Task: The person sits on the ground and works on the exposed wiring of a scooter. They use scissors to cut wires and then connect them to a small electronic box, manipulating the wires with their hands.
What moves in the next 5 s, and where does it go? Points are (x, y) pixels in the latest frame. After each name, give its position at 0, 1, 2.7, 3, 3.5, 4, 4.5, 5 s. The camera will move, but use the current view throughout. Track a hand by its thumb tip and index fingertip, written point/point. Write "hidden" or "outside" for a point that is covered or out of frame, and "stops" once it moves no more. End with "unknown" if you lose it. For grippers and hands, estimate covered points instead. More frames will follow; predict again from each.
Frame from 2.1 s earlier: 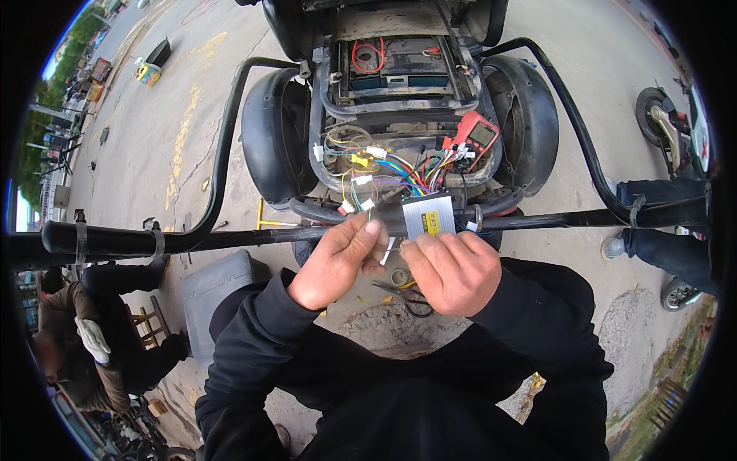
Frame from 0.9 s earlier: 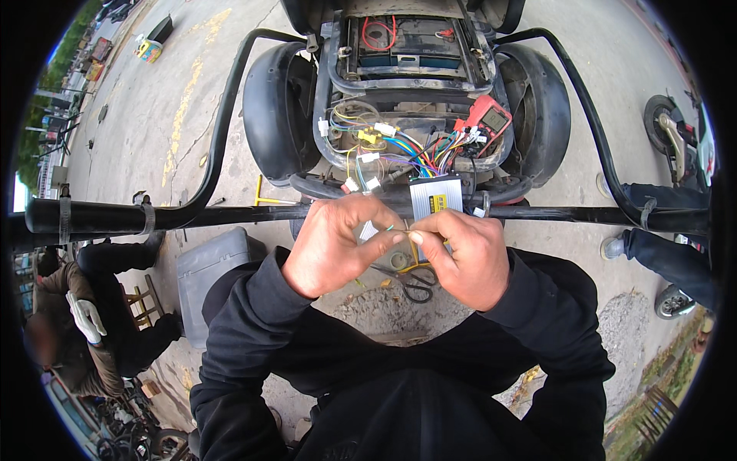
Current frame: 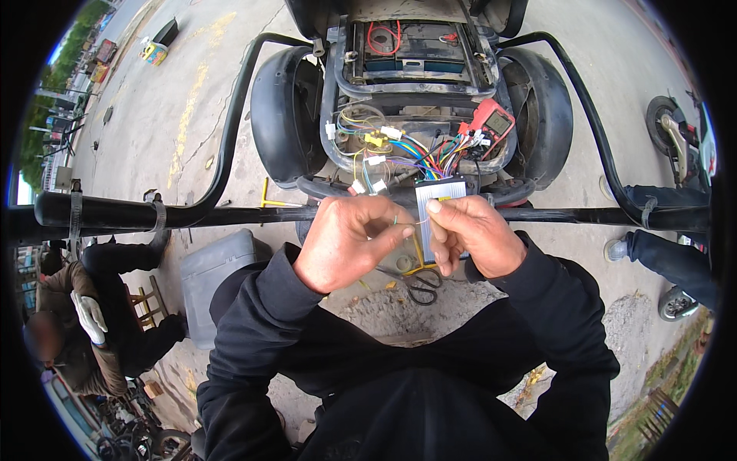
thin wires with white connector: (403, 225) (402, 200) (412, 207) (392, 217) (404, 223) (416, 215) (428, 198) (424, 193)
silver controller box with yellow label: (442, 214) (439, 215) (445, 210) (437, 213) (445, 215) (440, 221) (436, 242) (434, 243)
left hand: (404, 233)/(402, 225) (396, 212)/(395, 183) (393, 223)/(396, 214) (390, 231)/(390, 227) (397, 232)/(396, 225) (410, 226)/(410, 215) (427, 212)/(423, 207) (425, 210)/(416, 208)
right hand: (430, 199)/(434, 241) (422, 218)/(410, 198) (420, 224)/(423, 216) (416, 230)/(412, 218) (424, 241)/(420, 220) (429, 226)/(433, 220) (436, 206)/(441, 197) (434, 202)/(436, 191)

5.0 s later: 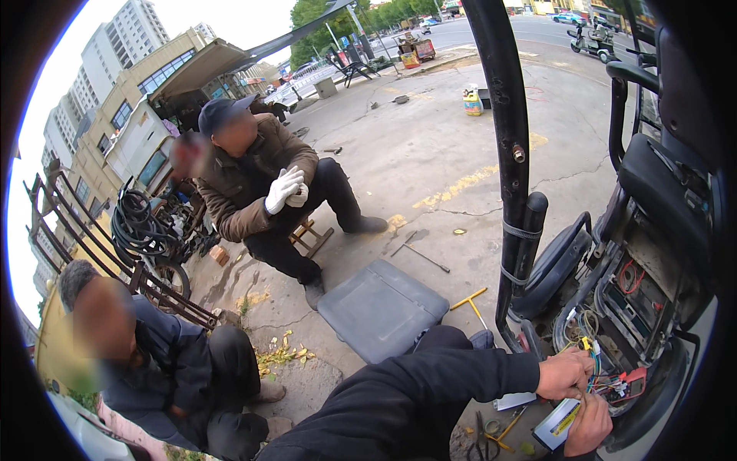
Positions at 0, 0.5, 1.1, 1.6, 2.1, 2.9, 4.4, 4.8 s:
thin wires with white connector: (585, 392) (592, 385) (582, 390) (578, 395) (582, 377) (581, 382) (581, 381) (578, 386)
silver controller box with yellow label: (560, 422) (562, 420) (579, 410) (575, 413) stops
left hand: (575, 401)/(573, 397) (578, 395)/(573, 389) (570, 394)/(576, 386) (568, 397)/(575, 392) (570, 384)/(572, 381) (579, 378)/(581, 378) (577, 381)/(581, 380) (573, 386)/(576, 384)
right hand: (585, 400)/(590, 396) (590, 395)/(592, 396) (582, 410)/(599, 386) (580, 403)/(580, 404) (599, 378)/(605, 377) (588, 381)/(586, 380) (583, 380)/(579, 382) (580, 386)/(578, 387)

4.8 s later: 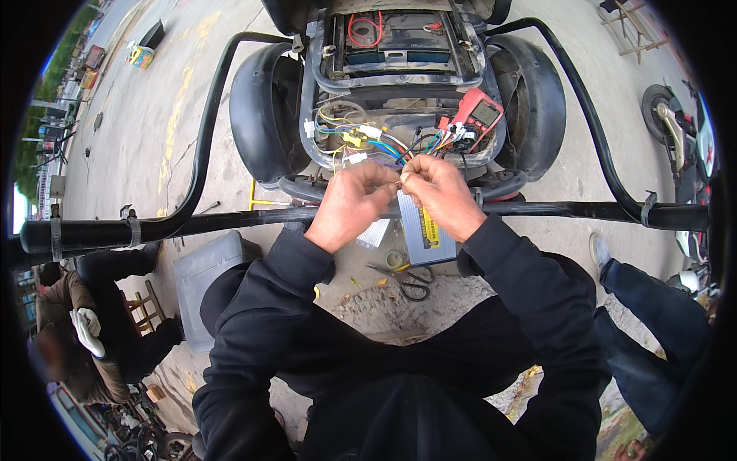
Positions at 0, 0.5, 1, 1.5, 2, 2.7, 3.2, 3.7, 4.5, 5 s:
thin wires with white connector: (400, 182) (400, 187) (402, 176) (404, 176) (409, 179) (419, 193) (422, 194) (429, 188) stops
left hand: (391, 189)/(394, 181) (400, 193)/(394, 195) (392, 185)/(385, 180) (398, 181)/(397, 175) (405, 192)/(406, 184) (404, 202)/(411, 194) (416, 199)/(426, 195) (420, 196)/(428, 187) stops
right hand: (404, 179)/(402, 182) (404, 185)/(403, 186) (405, 178)/(407, 181) (408, 176)/(409, 173) (424, 186)/(420, 178) (428, 202)/(437, 197) (425, 196)/(436, 201) (446, 195)/(447, 180) (449, 199)/(448, 186) (447, 190)/(444, 184)

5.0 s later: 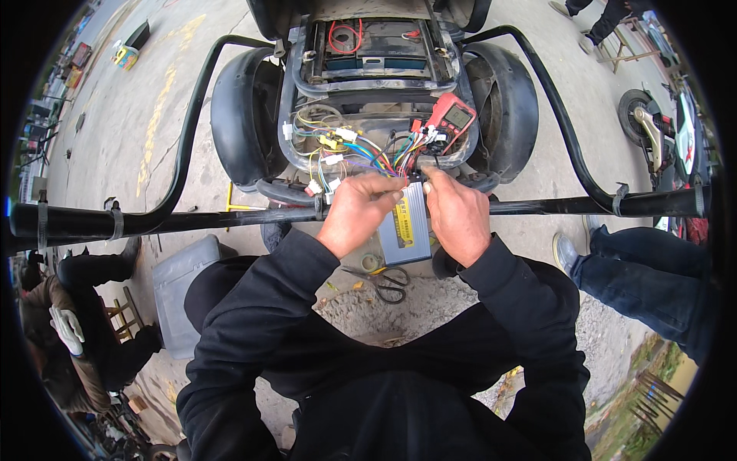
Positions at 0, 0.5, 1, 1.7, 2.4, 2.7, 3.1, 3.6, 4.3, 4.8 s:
thin wires with white connector: (407, 186) (408, 188) (406, 191) (406, 190) (403, 190) (404, 189) (403, 192) (398, 198) (392, 194) (388, 197)
left hand: (397, 197)/(404, 187) (397, 198)/(404, 187) (398, 199)/(405, 187) (396, 197)/(401, 187) (395, 196)/(402, 185) (397, 198)/(403, 187) (391, 201)/(395, 192) (395, 208)/(393, 198) (389, 200)/(388, 203) (386, 211)/(382, 203)
right hand: (420, 189)/(417, 184) (412, 184)/(407, 201) (410, 194)/(412, 188) (411, 195)/(413, 187) (414, 196)/(421, 188) (413, 197)/(415, 191) (413, 182)/(408, 192) (397, 177)/(395, 193) (393, 181)/(393, 194) (397, 175)/(396, 191)

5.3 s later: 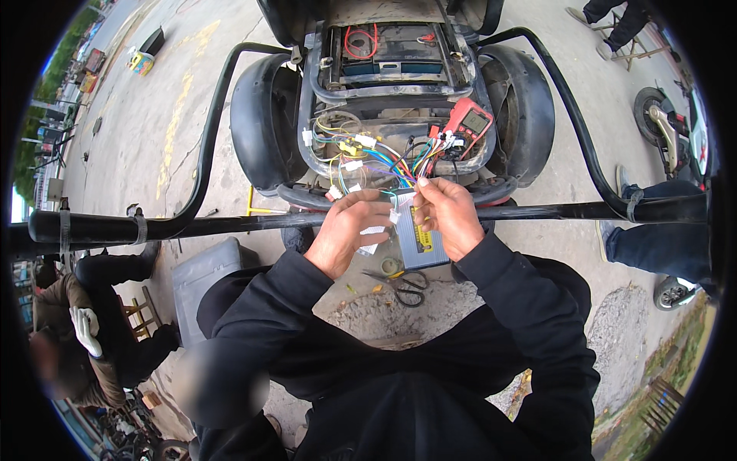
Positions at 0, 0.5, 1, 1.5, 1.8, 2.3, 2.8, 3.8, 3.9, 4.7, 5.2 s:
thin wires with white connector: (397, 199) (401, 195) (399, 196) (400, 197) (436, 200) (412, 194) (405, 188) (426, 191) (426, 192) (425, 201) (421, 196)
left hand: (377, 204)/(379, 195) (401, 209)/(405, 202) (389, 198)/(397, 193) (393, 200)/(395, 195) (409, 226)/(426, 215) (404, 200)/(399, 194) (404, 192)/(399, 192) (417, 197)/(415, 190) (417, 197)/(415, 191) (420, 201)/(417, 201) (414, 198)/(417, 191)
right hand: (420, 178)/(416, 193) (411, 189)/(411, 178) (413, 184)/(414, 185) (415, 185)/(411, 187) (427, 184)/(420, 189) (419, 182)/(415, 182) (421, 155)/(410, 133) (438, 190)/(434, 193) (437, 191)/(433, 194) (428, 200)/(423, 198) (426, 198)/(420, 202)

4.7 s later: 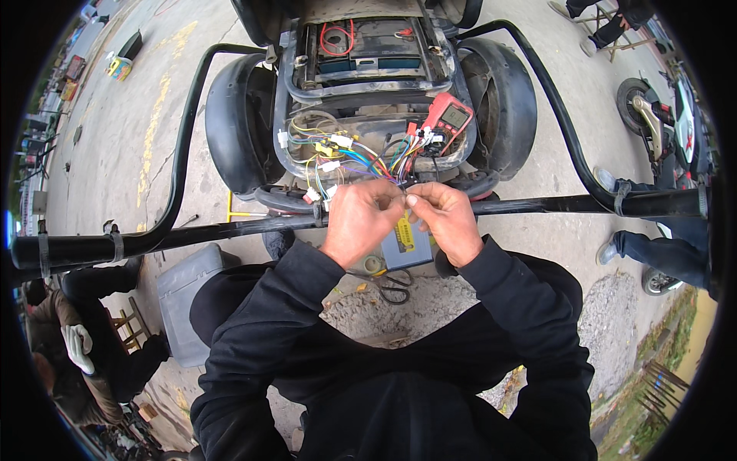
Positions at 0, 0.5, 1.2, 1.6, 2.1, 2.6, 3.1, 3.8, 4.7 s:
thin wires with white connector: (405, 199) (401, 194) (393, 199) (384, 206) (386, 201) (388, 201) (382, 203) (385, 200) (402, 195)
left hand: (399, 200)/(397, 200) (393, 197)/(396, 190) (385, 200)/(388, 196) (375, 204)/(375, 199) (377, 204)/(374, 201) (375, 217)/(383, 199) (376, 217)/(384, 201) (376, 212)/(378, 197) (395, 206)/(403, 193)
right hand: (408, 199)/(403, 197) (406, 196)/(400, 200) (394, 203)/(389, 210) (387, 208)/(382, 213) (391, 202)/(393, 199) (391, 203)/(392, 197) (388, 201)/(389, 196) (390, 202)/(389, 203) (415, 207)/(411, 188)

